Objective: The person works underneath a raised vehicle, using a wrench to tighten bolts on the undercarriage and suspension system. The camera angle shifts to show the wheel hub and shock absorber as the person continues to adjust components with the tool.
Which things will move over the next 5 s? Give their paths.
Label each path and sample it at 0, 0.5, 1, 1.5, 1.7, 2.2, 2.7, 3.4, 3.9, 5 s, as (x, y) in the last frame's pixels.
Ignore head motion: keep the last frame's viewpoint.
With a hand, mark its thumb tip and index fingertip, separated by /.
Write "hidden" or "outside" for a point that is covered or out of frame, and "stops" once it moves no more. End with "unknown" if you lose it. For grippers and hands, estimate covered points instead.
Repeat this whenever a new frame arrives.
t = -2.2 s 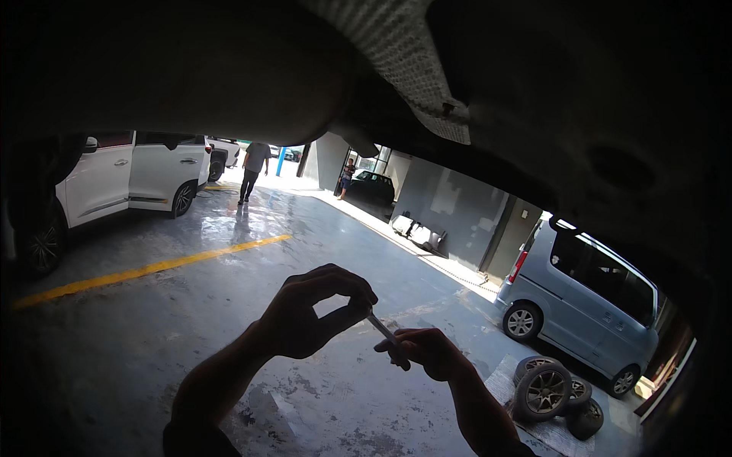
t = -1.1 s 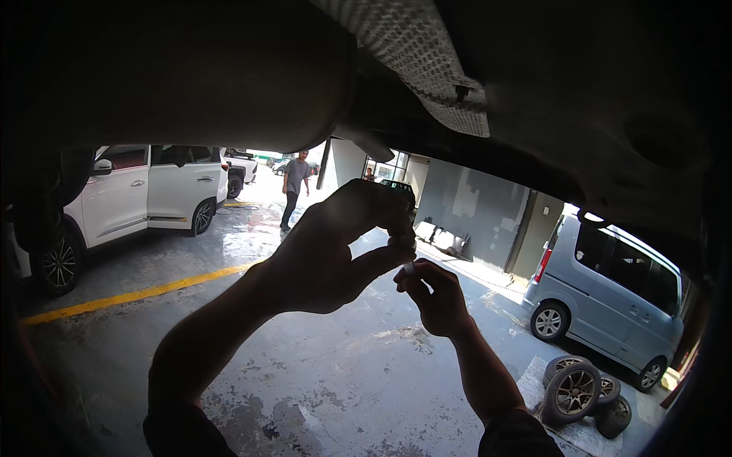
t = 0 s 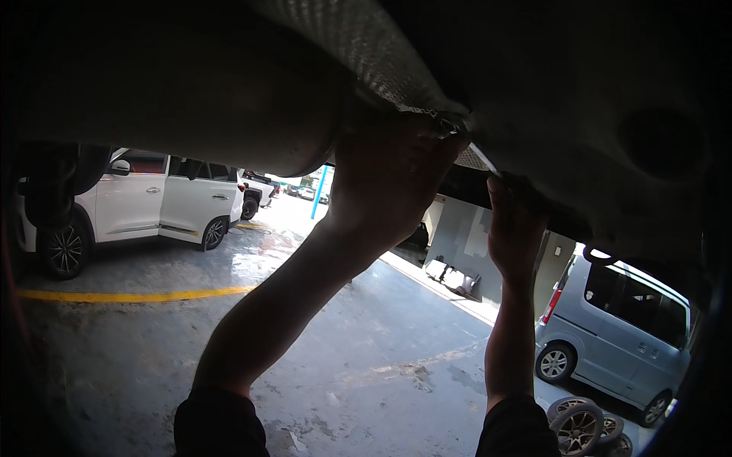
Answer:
silver combination wrench: (485, 160) (445, 149) (478, 159) (505, 170) (461, 168) (522, 166) (436, 148) (541, 165) (440, 147) (438, 142)
left hand: (458, 151)/(454, 133) (450, 142)/(445, 125) (471, 145)/(466, 132) (463, 139)/(459, 141) (462, 141)/(454, 130) (472, 140)/(470, 139) (439, 137)/(441, 126) (444, 117)/(479, 131) (447, 136)/(429, 128) (443, 133)/(425, 121)
right hand: (489, 182)/(490, 176) (420, 173)/(417, 168) (477, 186)/(477, 185) (531, 206)/(527, 193) (452, 199)/(448, 189) (551, 205)/(542, 196) (408, 176)/(406, 176) (566, 196)/(582, 187) (401, 160)/(402, 152) (395, 160)/(394, 149)

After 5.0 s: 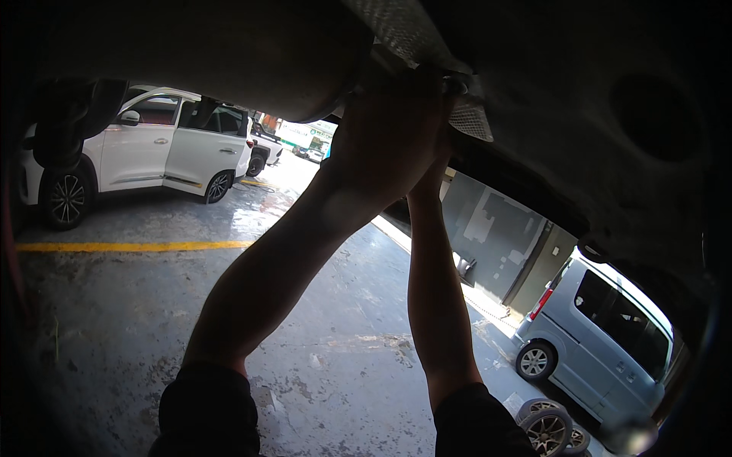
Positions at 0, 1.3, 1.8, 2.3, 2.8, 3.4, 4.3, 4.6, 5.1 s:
silver combination wrench: (447, 112) (494, 145) (531, 149) (451, 122) (551, 126) (495, 233) (431, 262) (459, 181) (444, 157)
left hand: (451, 100)/(435, 88) (476, 120)/(469, 120) (461, 95)/(480, 113) (454, 105)/(446, 91) (429, 81)/(483, 109) (437, 101)/(438, 92) (453, 72)/(476, 88) (451, 189)/(451, 171) (454, 159)/(451, 152)
right hand: (404, 125)/(404, 115) (503, 180)/(507, 176) (559, 195)/(574, 189) (430, 146)/(433, 142) (590, 155)/(609, 148) (540, 236)/(548, 225) (460, 254)/(460, 242) (459, 198)/(470, 182) (418, 200)/(416, 188)

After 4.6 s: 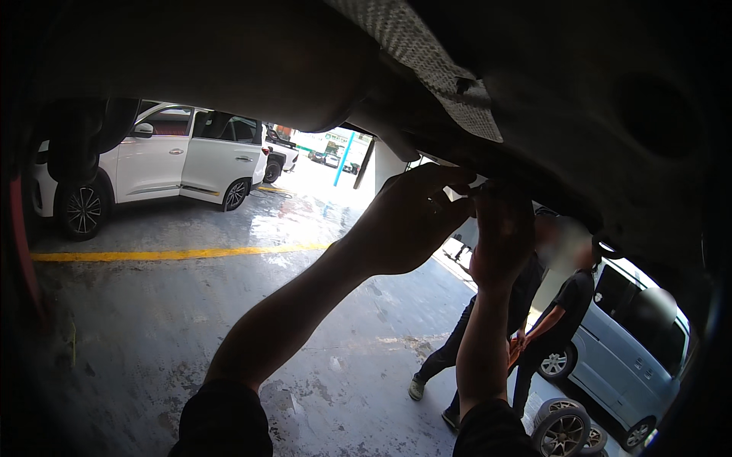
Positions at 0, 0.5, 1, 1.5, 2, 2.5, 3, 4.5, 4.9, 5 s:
silver combination wrench: (478, 185) (463, 161) (462, 131) (511, 153) (472, 141) (444, 124) (447, 115) (379, 111) (417, 121) (435, 131)
small dark heat shield nut: (463, 85) (463, 85) (464, 89) (467, 88) (464, 89) (463, 95) (466, 95) (457, 65) (479, 98) (473, 96)
left hand: (470, 194)/(470, 175) (472, 164)/(469, 157) (472, 133)/(464, 135) (492, 141)/(489, 133) (476, 124)/(467, 125) (465, 116)/(452, 115) (472, 115)/(452, 98) (220, 115)/(254, 105) (130, 189)/(165, 186) (137, 198)/(173, 196)
right hand: (479, 201)/(488, 185) (438, 204)/(435, 193) (453, 173)/(449, 162) (524, 188)/(530, 181) (461, 163)/(465, 157) (427, 139)/(422, 126) (420, 137)/(417, 125) (393, 118)/(350, 66) (345, 137)/(343, 133) (392, 157)/(390, 154)

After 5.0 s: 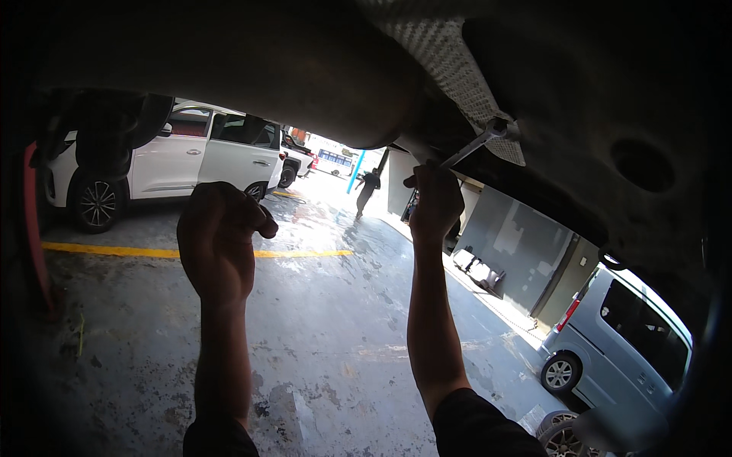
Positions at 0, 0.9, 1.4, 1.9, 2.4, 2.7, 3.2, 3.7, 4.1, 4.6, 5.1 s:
silver combination wrench: (463, 153) (439, 142) (499, 173) (546, 186) (451, 147) (508, 173) (540, 188) (475, 167) (545, 188) (444, 151) (478, 175)
small dark heat shield nut: (499, 125) (503, 129) (505, 131) (506, 129) (495, 128) (494, 125) (515, 129) (489, 125) (494, 127) (499, 127) (492, 127)
left hand: (202, 196)/(238, 197) (205, 211)/(226, 217) (202, 223)/(220, 230) (202, 222)/(222, 229) (200, 232)/(223, 236) (227, 234)/(248, 240) (263, 230)/(279, 233) (227, 231)/(251, 239) (240, 233)/(259, 240) (216, 241)/(237, 246) (239, 258)/(255, 264)
right hand: (424, 174)/(423, 172) (360, 148)/(358, 128) (515, 198)/(504, 207) (608, 244)/(610, 239) (381, 169)/(377, 153) (523, 207)/(514, 207) (567, 219)/(513, 217) (452, 201)/(448, 188) (562, 221)/(568, 210) (367, 174)/(374, 150) (457, 208)/(466, 198)

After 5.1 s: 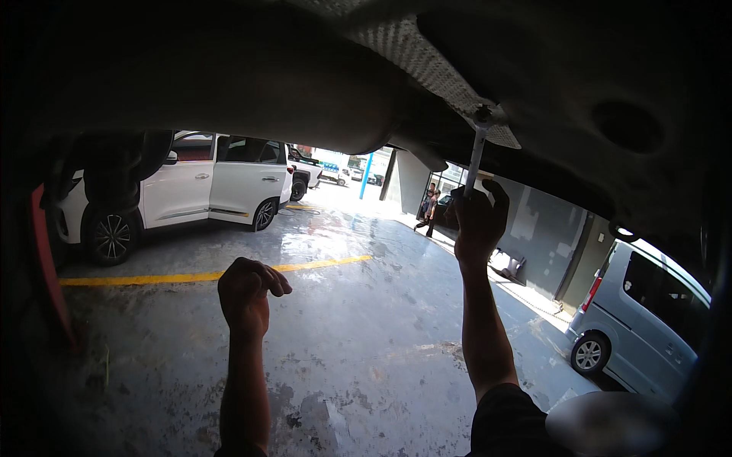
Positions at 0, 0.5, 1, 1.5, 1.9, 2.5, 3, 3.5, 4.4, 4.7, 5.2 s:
silver combination wrench: (475, 162) (531, 167) (456, 148) (534, 168) (438, 162) (397, 270) (437, 344) (438, 354) (409, 377) (396, 376) (401, 370)
left hand: (250, 273)/(267, 277) (260, 266)/(274, 266) (234, 276)/(255, 276) (269, 268)/(283, 270) (289, 210)/(304, 226) (371, 188)/(372, 192) (475, 107)/(489, 123) (469, 111)/(496, 117) (496, 141)/(492, 125) (480, 133)/(484, 125) (484, 133)/(489, 122)
right hand: (459, 198)/(466, 187) (597, 212)/(588, 198) (420, 178)/(414, 170) (565, 194)/(575, 180) (376, 166)/(404, 145) (397, 261)/(396, 260) (437, 322)/(438, 333) (435, 337)/(439, 347) (412, 359)/(413, 365) (396, 361)/(399, 366) (407, 357)/(408, 361)

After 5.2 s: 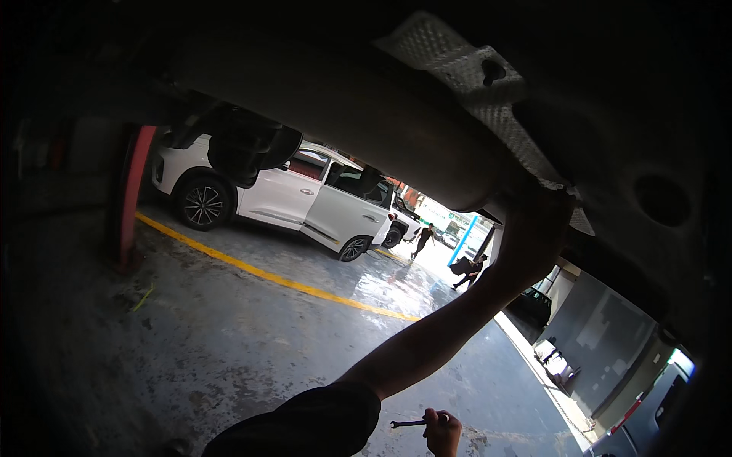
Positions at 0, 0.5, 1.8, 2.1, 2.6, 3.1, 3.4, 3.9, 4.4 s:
silver combination wrench: (419, 423) (615, 262) (624, 124) (627, 121) (658, 123) (365, 62) (440, 136) (616, 179) (433, 58)
small dark heat shield nut: (492, 72) (492, 72) (492, 72) (492, 72) (520, 69) (531, 77) (537, 81) (526, 71) (373, 73)
left hand: (562, 212)/(568, 203) (557, 195)/(573, 201) (575, 197)/(584, 203) (583, 207)/(588, 205) (578, 202)/(590, 211) (607, 223)/(600, 213) (584, 222)/(578, 207) (574, 196)/(586, 214) (599, 227)/(595, 214)
right hand: (430, 412)/(429, 417) (638, 338)/(634, 309) (655, 221)/(656, 170) (661, 217)/(659, 167) (698, 218)/(694, 160) (367, 114)/(375, 44) (371, 175)/(393, 166) (603, 267)/(605, 243) (443, 64)/(408, 8)

